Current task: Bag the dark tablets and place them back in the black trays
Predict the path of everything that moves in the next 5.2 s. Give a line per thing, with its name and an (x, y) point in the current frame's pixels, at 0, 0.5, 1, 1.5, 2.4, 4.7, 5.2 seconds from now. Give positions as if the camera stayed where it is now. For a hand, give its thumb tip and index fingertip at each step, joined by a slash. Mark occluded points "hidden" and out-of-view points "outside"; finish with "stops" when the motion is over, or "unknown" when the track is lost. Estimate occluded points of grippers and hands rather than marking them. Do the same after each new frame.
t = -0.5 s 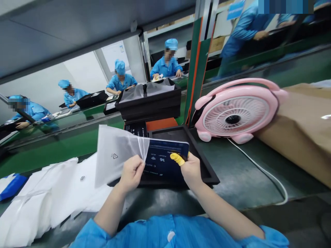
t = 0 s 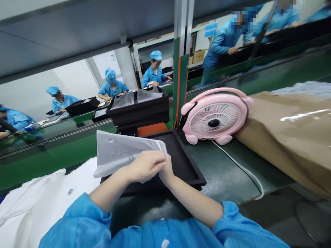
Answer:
dark tablet: (141, 154) hidden (162, 138) (150, 151) (142, 157) (136, 159) (136, 159)
translucent plastic bag: hidden hidden (162, 139) (152, 151) (143, 157) (138, 158) (138, 158)
dark tablet: (127, 133) (127, 133) (127, 133) (127, 133) (127, 133) (135, 174) (154, 159)
translucent plastic bag: (70, 194) (70, 194) (70, 194) (70, 194) (70, 194) (110, 187) (106, 159)
left hand: (164, 159)/(164, 163) (142, 141)/(139, 140) (146, 144)/(144, 143) (158, 146)/(157, 146) (155, 153)/(153, 150) (99, 162)/(102, 163) (126, 169)/(126, 162)
right hand: (152, 153)/(150, 157) (182, 139)/(168, 125) (181, 120)/(176, 115) (143, 119)/(143, 117) (185, 133)/(183, 129) (145, 174)/(150, 174) (157, 161)/(156, 149)

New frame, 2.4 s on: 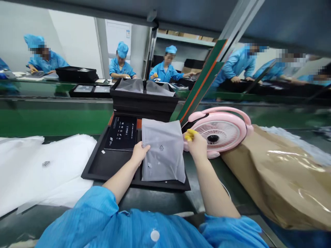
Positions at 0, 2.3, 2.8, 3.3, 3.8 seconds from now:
dark tablet: (162, 151) (168, 153) stops
translucent plastic bag: (162, 151) (171, 153) stops
dark tablet: (122, 133) (130, 162) (149, 151) (122, 159) (126, 133)
translucent plastic bag: (48, 166) (101, 168) (107, 139) (118, 160) (130, 136)
left hand: (151, 147)/(150, 144) (91, 139)/(95, 141) (123, 155)/(123, 148) (140, 147)/(139, 142) (105, 119)/(99, 126)
right hand: (186, 137)/(185, 132) (145, 165)/(147, 166) (153, 155)/(155, 144) (135, 148)/(133, 148) (154, 137)/(149, 124)

